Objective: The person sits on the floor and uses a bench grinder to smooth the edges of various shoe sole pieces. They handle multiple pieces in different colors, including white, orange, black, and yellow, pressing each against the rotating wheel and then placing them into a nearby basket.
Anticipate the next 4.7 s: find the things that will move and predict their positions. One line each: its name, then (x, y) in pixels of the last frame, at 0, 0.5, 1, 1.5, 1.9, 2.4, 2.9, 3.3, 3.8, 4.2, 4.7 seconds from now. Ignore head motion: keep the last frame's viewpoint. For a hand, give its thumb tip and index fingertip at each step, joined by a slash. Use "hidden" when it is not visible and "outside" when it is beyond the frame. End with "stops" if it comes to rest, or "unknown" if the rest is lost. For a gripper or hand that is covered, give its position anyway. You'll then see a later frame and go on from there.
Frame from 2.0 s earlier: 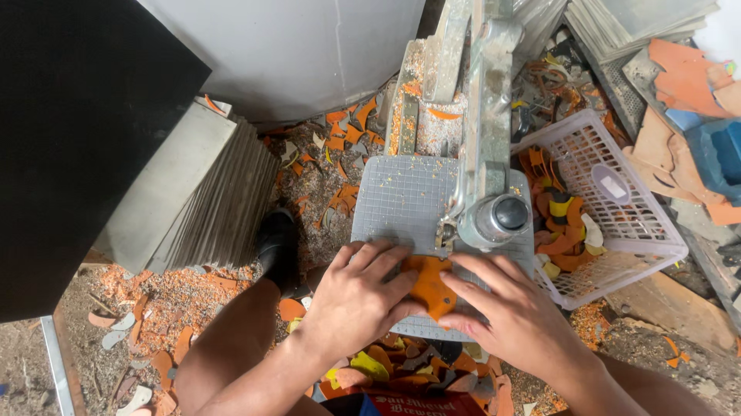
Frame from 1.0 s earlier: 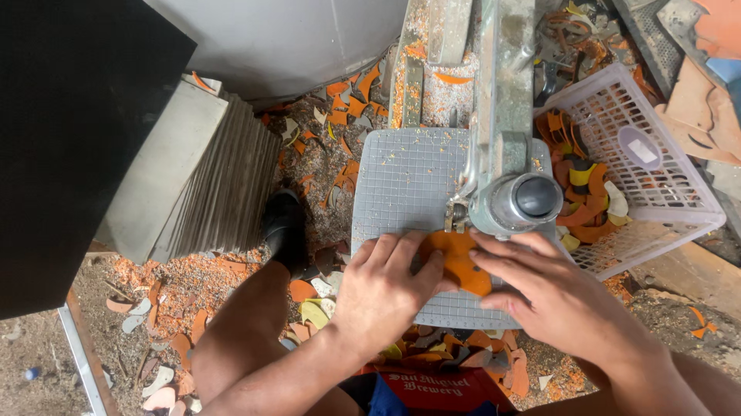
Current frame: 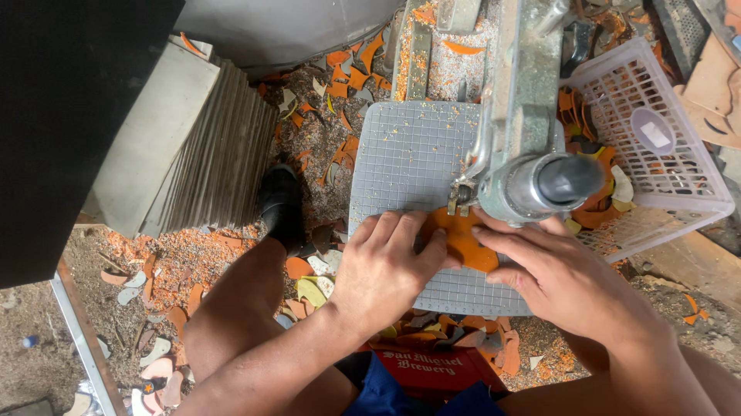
bright orange curved sole piece: (462, 238) (465, 239) (462, 238) (462, 237) (460, 234) (458, 231) (456, 224) (454, 221) (453, 214) (452, 208) (450, 195)
left hand: (454, 266)/(438, 242) (450, 265)/(437, 247) (451, 262)/(434, 247) (442, 259)/(438, 236) (436, 253)/(435, 230) (435, 246)/(429, 223) (432, 235)/(428, 210) (433, 230)/(430, 198) (430, 220)/(432, 191) (431, 211)/(436, 181) (430, 200)/(431, 168)
right hand: (493, 282)/(480, 235) (501, 285)/(487, 240) (504, 280)/(487, 241) (502, 280)/(488, 241) (501, 273)/(481, 235) (489, 270)/(477, 229) (464, 271)/(472, 223) (462, 266)/(472, 222) (461, 259)/(476, 219) (454, 256)/(475, 217) (452, 249)/(479, 213)

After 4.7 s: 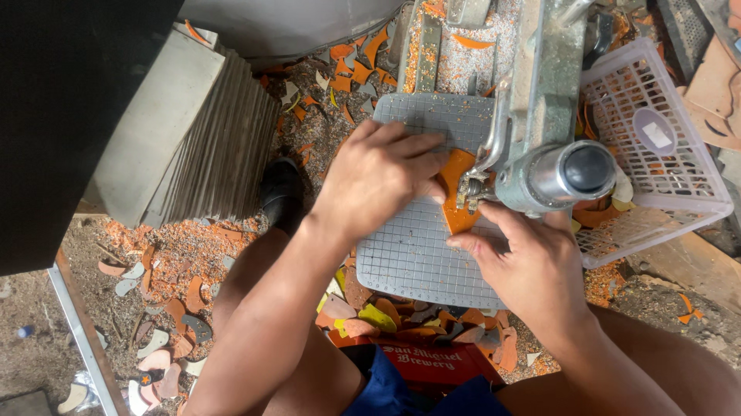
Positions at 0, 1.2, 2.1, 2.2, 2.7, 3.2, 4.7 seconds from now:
bright orange curved sole piece: (456, 191) (461, 171) (469, 160) (470, 158) (471, 154) (475, 140) (638, 183)
left hand: (436, 195)/(438, 164) (455, 228)/(438, 195) (452, 219)/(440, 190) (452, 219)/(438, 192) (448, 212)/(444, 181) (451, 196)/(464, 144) (442, 262)/(435, 250)
right hand: (457, 245)/(485, 208) (504, 212)/(490, 199) (501, 210)/(486, 202) (504, 207)/(487, 200) (498, 205)/(498, 202) (518, 183)/(522, 178) (584, 262)/(589, 242)

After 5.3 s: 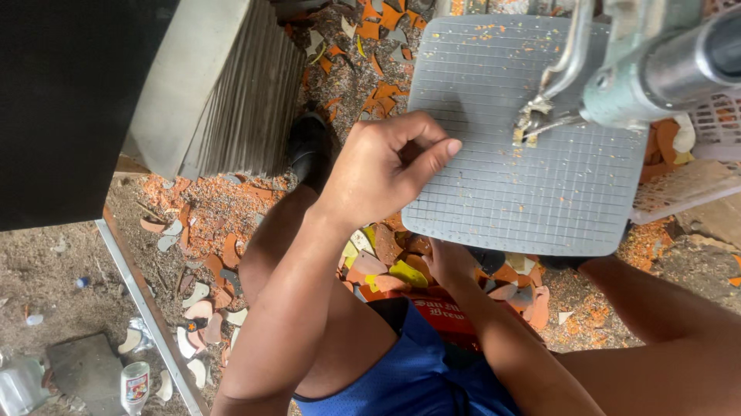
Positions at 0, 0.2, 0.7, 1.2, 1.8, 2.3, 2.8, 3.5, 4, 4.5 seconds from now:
brownish-orange curved sole piece: hidden hidden hidden (525, 185) (522, 185) (526, 181) (527, 178) (525, 173) (526, 173) (524, 167)
left hand: (456, 149)/(442, 156) (457, 150)/(442, 154) (467, 156)/(454, 148) (488, 229)/(505, 186) (509, 210)/(501, 177) (517, 206)/(510, 173) (510, 201)/(511, 171) (504, 190)/(499, 164) (499, 180)/(499, 149) (497, 171)/(496, 142)
right hand: (425, 258)/(431, 231) (426, 256)/(431, 231) (483, 290)/(460, 268) (563, 221)/(571, 176) (567, 230)/(540, 204) (571, 221)/(544, 193) (574, 216)/(545, 191) (577, 205)/(544, 183) (551, 215)/(580, 140) (546, 210)/(579, 132)

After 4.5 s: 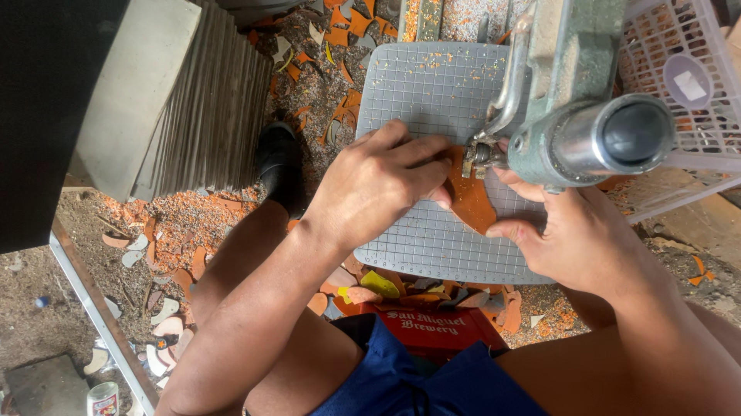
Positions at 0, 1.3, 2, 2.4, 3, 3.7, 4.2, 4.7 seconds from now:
brownish-orange curved sole piece: (469, 192) (463, 177) (457, 161) (461, 155) (465, 146) (471, 135) (474, 130) (476, 128)
left hand: (441, 198)/(438, 169) (438, 176)/(447, 144) (477, 219)/(440, 169) (469, 219)/(440, 169) (464, 215)/(443, 159) (460, 204)/(447, 149) (458, 202)/(450, 142) (449, 196)/(448, 141)
right hand: (495, 231)/(520, 157) (480, 223)/(503, 176) (487, 214)/(504, 142) (482, 213)/(503, 146) (477, 201)/(507, 136) (470, 191)/(510, 138) (472, 192)/(512, 137) (469, 190)/(509, 148)

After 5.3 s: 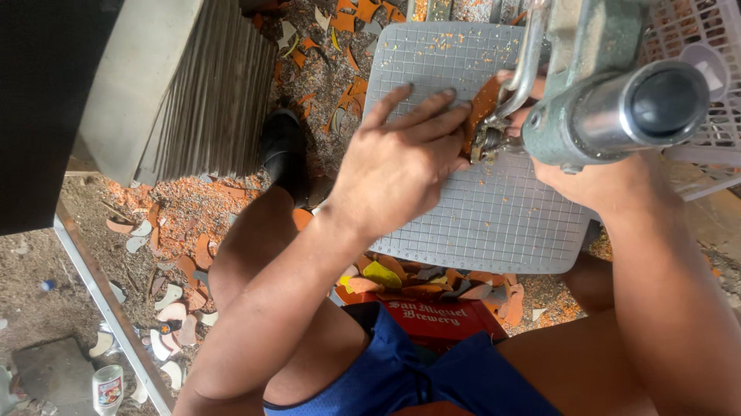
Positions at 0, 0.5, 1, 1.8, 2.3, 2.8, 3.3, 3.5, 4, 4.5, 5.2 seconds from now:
brownish-orange curved sole piece: (482, 110) (481, 107) (502, 34) (632, 155) (632, 155) (632, 155) (632, 155) (632, 155) (632, 155) (632, 155) hidden
black curved sole piece: hidden hidden hidden hidden hidden (515, 247) (500, 217) (510, 218) (494, 214) (485, 197) (488, 192)
left hand: (461, 164)/(460, 140) (447, 160)/(457, 144) (458, 63)/(459, 36) (363, 83)/(358, 74) (353, 96)/(346, 95) (378, 109)/(373, 101) (401, 147)/(397, 130) (406, 150)/(404, 133) (459, 244)/(473, 192) (460, 220)/(452, 188) (461, 208)/(455, 175)
right hand: (523, 119)/(519, 91) (521, 114)/(523, 91) (547, 24)/(561, 2) (553, 173)/(558, 159) (472, 262)/(472, 245) (543, 287)/(538, 254) (537, 243)/(539, 210) (548, 227)/(550, 222) (518, 254)/(519, 212) (522, 244)/(503, 208) (531, 232)/(508, 203)

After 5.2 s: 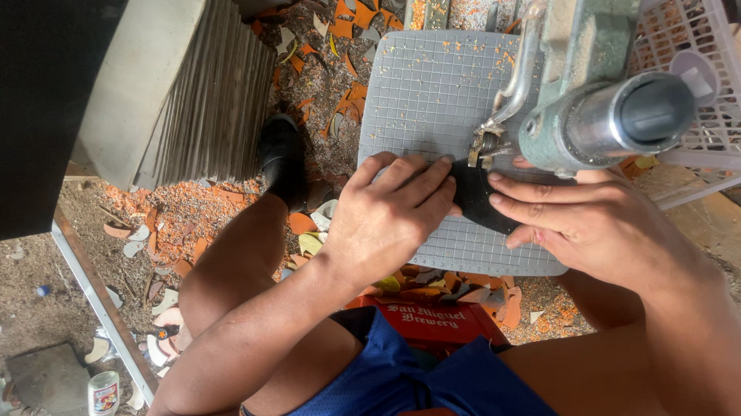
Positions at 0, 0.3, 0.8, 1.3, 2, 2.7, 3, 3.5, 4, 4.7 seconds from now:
black curved sole piece: (479, 198) (480, 194) (475, 190) (471, 182) (469, 170) (466, 153) (466, 146) (465, 136) (470, 131) (480, 118)
left hand: (452, 214)/(446, 181) (453, 204)/(446, 177) (447, 197)/(445, 162) (441, 177)/(446, 148) (443, 159)/(441, 140) (446, 141)/(444, 121) (439, 133)/(442, 117) (443, 124)/(449, 98) (465, 193)/(448, 160) (458, 181)/(453, 145)
right hand: (523, 237)/(500, 208) (527, 231)/(500, 206) (496, 236)/(518, 170) (485, 233)/(523, 160) (475, 219)/(520, 144) (468, 209)/(523, 139) (462, 201)/(521, 145) (453, 194)/(521, 139) (509, 184)/(529, 138) (508, 186)/(523, 147)

